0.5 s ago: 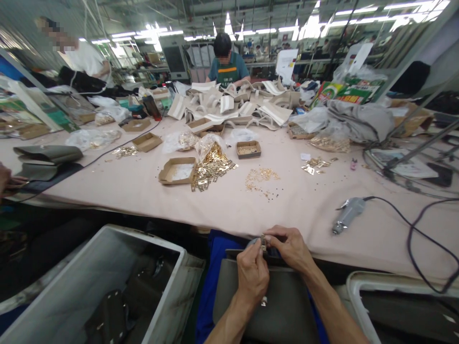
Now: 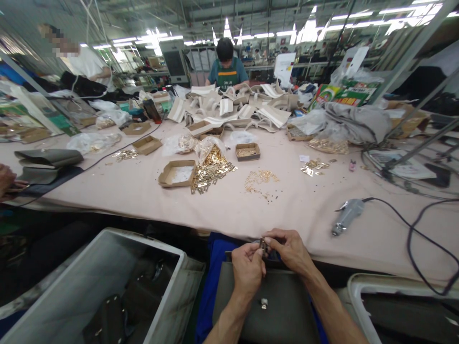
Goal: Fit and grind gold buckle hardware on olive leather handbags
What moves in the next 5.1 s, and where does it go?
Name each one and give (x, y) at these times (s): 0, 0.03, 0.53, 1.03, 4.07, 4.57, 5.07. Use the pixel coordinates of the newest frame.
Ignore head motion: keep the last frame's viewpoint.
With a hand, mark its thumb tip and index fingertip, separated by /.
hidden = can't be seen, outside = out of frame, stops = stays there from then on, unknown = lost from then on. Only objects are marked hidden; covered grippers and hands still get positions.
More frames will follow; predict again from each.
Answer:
olive leather handbag: (264, 304) (264, 303) (266, 291) (266, 294) hidden hidden (277, 254)
gold buckle plate: (263, 247) (263, 246) (262, 251) (263, 245) hidden hidden (263, 236)
gray corded rotary tool: (348, 216) (348, 216) (348, 216) (348, 216) (313, 172) (313, 172) (327, 172)
right hand: (266, 239)/(260, 239) (266, 239)/(260, 239) (262, 240)/(261, 245) (262, 239)/(261, 244) (310, 161)/(310, 165) (308, 161)/(309, 166) (324, 160)/(324, 164)

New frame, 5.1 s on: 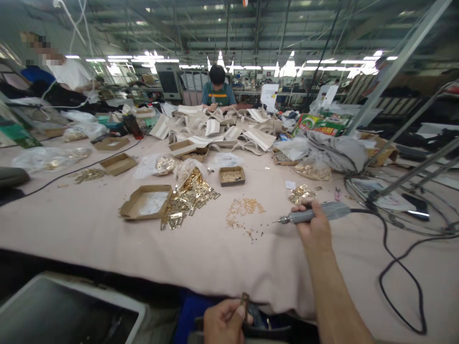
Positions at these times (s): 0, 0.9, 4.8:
olive leather handbag: (262, 335) outside (264, 334)
gold buckle plate: (245, 303) (245, 324) (246, 300)
gray corded rotary tool: (318, 213) (301, 316) (313, 213)
left hand: (250, 298)/(251, 307) (244, 330)/(252, 335) (250, 303)/(253, 299)
right hand: (313, 197)/(313, 201) (272, 294)/(277, 292) (305, 197)/(307, 200)

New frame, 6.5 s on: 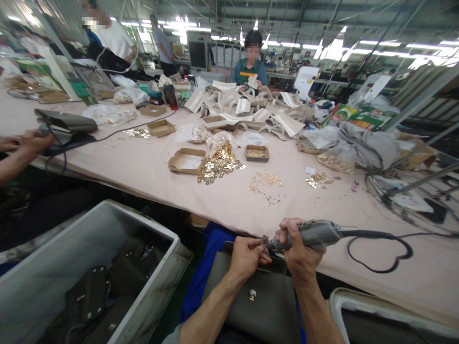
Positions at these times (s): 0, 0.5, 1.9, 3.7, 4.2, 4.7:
olive leather handbag: (252, 294) (252, 295) (252, 296) hidden (250, 305) (250, 305)
gray corded rotary tool: (308, 236) (307, 236) (309, 235) (271, 242) (278, 237) (295, 235)
right hand: (289, 223)/(290, 227) (289, 222)/(289, 227) (295, 220)/(299, 224) (249, 242)/(253, 240) (257, 232)/(260, 234) (276, 224)/(280, 226)

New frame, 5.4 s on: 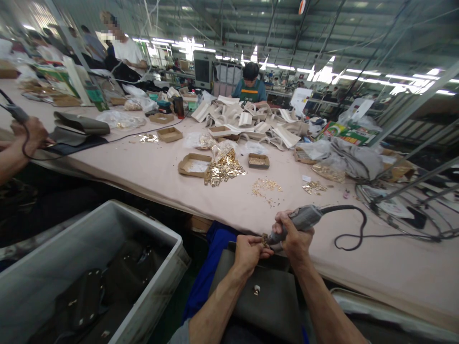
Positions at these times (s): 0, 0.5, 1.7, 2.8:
gray corded rotary tool: (296, 223) (317, 227) (304, 228) (286, 231)
right hand: (281, 214)/(285, 217) (302, 214)/(307, 218) (286, 217)/(288, 222) (263, 231)/(267, 233)

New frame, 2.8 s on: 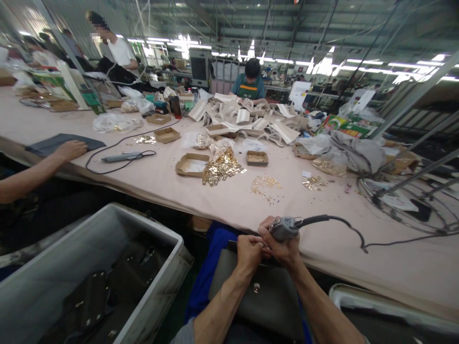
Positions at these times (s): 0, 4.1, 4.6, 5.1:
gray corded rotary tool: (283, 230) hidden (331, 230) (331, 230)
olive leather handbag: hidden (105, 284) (169, 279) (259, 272)
left hand: (266, 245)/(269, 245) (71, 303)/(70, 313) unknown

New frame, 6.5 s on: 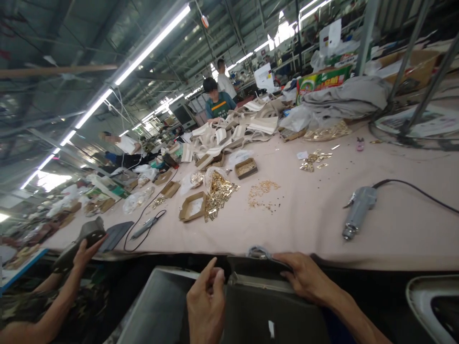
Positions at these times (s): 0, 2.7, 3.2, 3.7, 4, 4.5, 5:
olive leather handbag: (273, 308) hidden hidden hidden (261, 313) stops
gold buckle plate: hidden hidden (299, 176) (271, 226) (258, 276) (259, 287) (262, 284)
right hand: (286, 274)/(272, 258) (299, 167)/(301, 165) (294, 171)/(290, 169) (270, 220)/(271, 218) (257, 269)/(258, 270) (260, 278)/(258, 282) (264, 294)/(266, 307)

